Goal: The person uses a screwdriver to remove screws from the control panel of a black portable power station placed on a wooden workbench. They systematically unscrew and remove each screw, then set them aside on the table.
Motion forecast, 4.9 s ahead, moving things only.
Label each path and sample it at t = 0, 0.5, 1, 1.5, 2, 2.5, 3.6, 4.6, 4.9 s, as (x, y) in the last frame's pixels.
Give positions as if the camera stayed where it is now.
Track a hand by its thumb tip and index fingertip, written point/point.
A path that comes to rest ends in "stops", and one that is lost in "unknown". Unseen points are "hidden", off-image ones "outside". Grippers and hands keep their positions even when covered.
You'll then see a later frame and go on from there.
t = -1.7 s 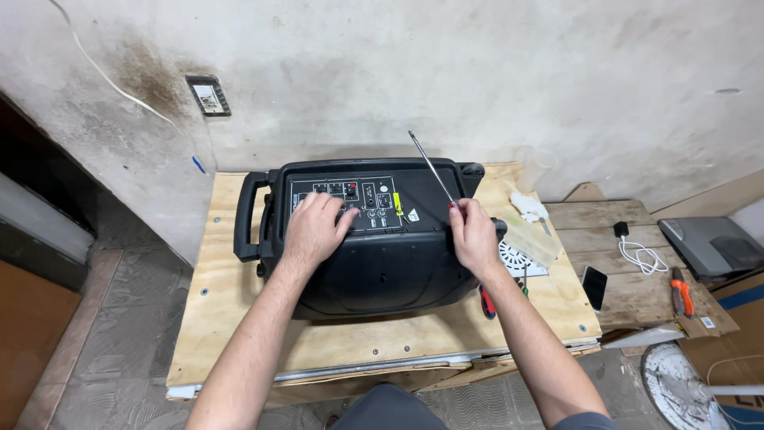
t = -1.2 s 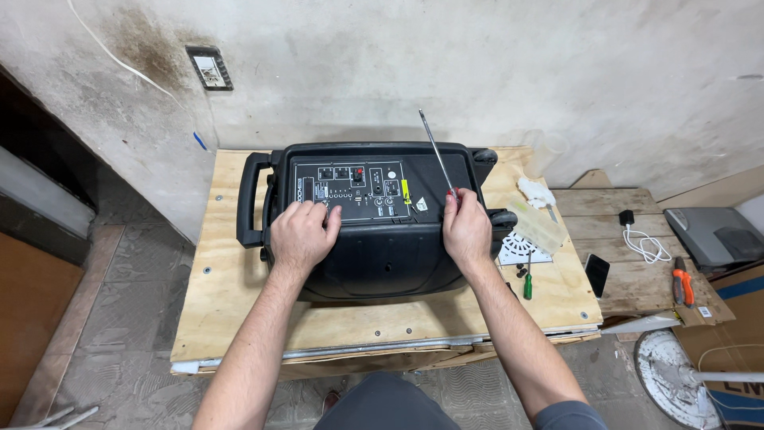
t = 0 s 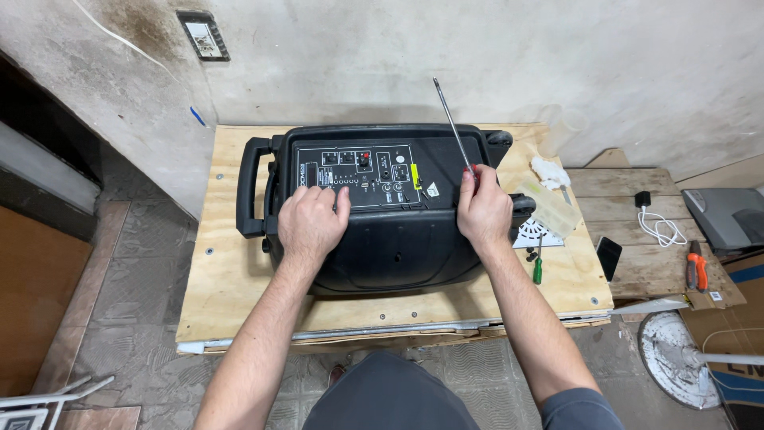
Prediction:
long red-handled screwdriver: (460, 143) (459, 123) (458, 124) (446, 131) (442, 132) (441, 133) (432, 146) stops
left hand: (347, 192)/(331, 207) (348, 200)/(333, 211) (368, 169)/(356, 153) (383, 192)/(375, 159) (382, 192)/(374, 161) (379, 186)/(372, 152) (361, 175)/(362, 167) (351, 159)/(352, 157) (289, 150)/(294, 146)
right hand: (468, 174)/(475, 170) (468, 154)/(471, 153) (466, 148)/(462, 151) (458, 156)/(455, 159) (455, 158)/(452, 161) (453, 158)/(453, 160) (441, 168)/(440, 164) stops

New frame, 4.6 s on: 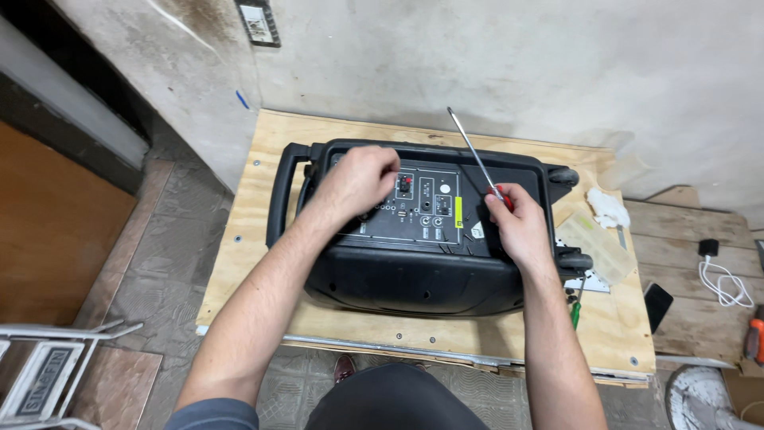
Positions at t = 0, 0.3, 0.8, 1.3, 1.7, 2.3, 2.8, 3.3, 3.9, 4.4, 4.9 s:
left hand: (392, 176)/(394, 174) (328, 155)/(334, 151) (333, 162)/(337, 161) (336, 157)/(337, 163) (336, 161)/(344, 159) (351, 168)/(352, 156) (442, 232)/(445, 234) (435, 227)/(443, 230) (403, 210)/(409, 208) (327, 223)/(329, 220) (326, 228)/(330, 221)

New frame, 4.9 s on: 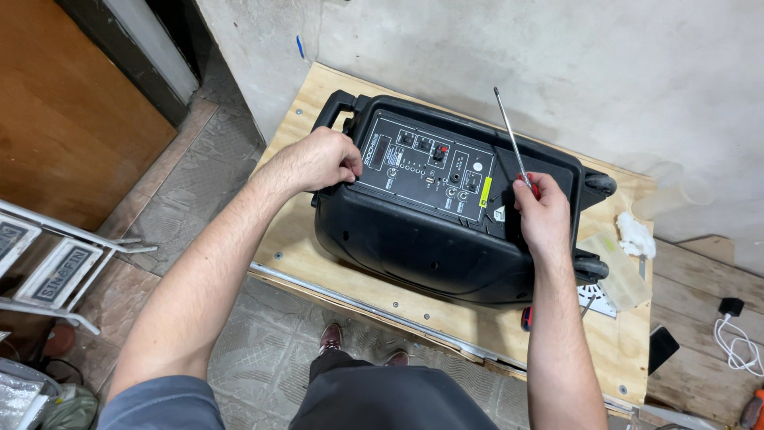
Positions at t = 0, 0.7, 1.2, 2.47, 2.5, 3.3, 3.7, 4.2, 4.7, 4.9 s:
long red-handled screwdriver: (518, 155) (535, 154) stops
left hand: (352, 180)/(358, 176) (354, 184)/(360, 184) (356, 183)/(361, 186) (453, 208)/(452, 206) (462, 210)/(461, 208) (446, 193)/(445, 191) (403, 183)/(407, 180) (402, 184)/(409, 182) (390, 191)/(394, 195) (391, 189)/(394, 192)
right hand: (518, 184)/(518, 178) (531, 182)/(528, 179) stops

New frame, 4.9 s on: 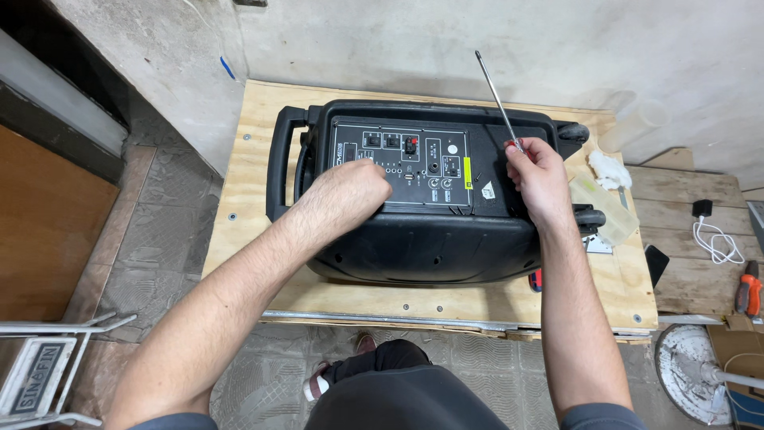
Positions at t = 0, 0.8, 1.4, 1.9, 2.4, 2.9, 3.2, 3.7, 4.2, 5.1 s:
long red-handled screwdriver: (506, 119) (508, 120) (505, 120) (506, 125) (504, 122) (469, 64) (487, 69) (488, 75) stops
left hand: (368, 196)/(373, 198) (374, 203)/(378, 204) (374, 203)/(378, 203) (477, 186)/(472, 179) (435, 139)/(443, 131) (367, 113)/(379, 108) (370, 124)/(382, 120) (372, 125)/(383, 124) (379, 129)/(388, 125) (378, 130)/(386, 124)
right hand: (509, 149)/(505, 147) (509, 149)/(506, 147) (509, 150)/(504, 148) (507, 152)/(502, 151) (507, 150)/(502, 150) (484, 82)/(482, 72) (496, 83)/(497, 74) stops

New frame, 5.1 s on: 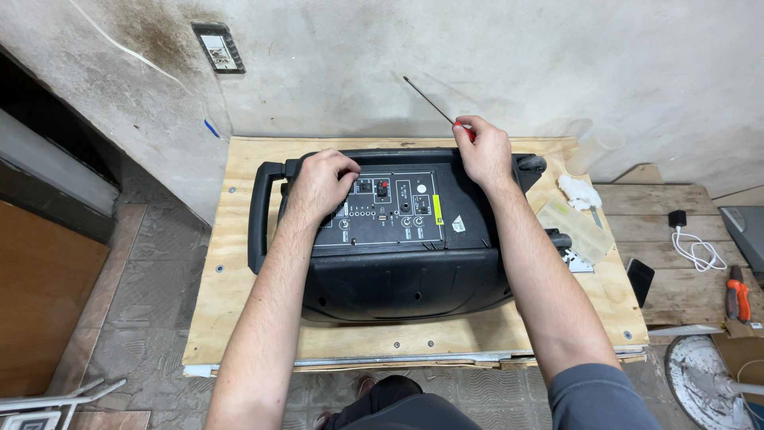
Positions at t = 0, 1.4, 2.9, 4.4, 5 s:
left hand: (352, 175)/(359, 169) (356, 167)/(357, 157) (395, 164)/(401, 156) (396, 175)/(398, 173) (394, 175)/(396, 177)

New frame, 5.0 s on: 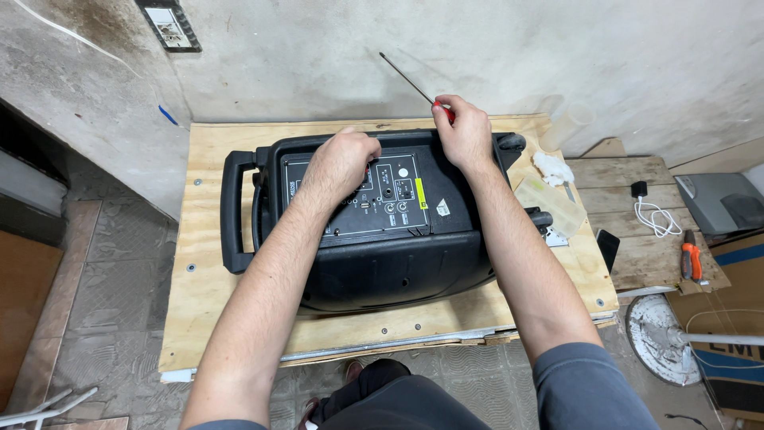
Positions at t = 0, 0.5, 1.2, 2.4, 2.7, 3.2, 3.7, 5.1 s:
left hand: (370, 159)/(372, 160) (374, 155)/(371, 160) (375, 153)/(371, 159) (372, 157)/(377, 160) (432, 211)/(433, 210) (435, 213)/(433, 213) (412, 145)/(417, 142) (415, 153)/(416, 155)

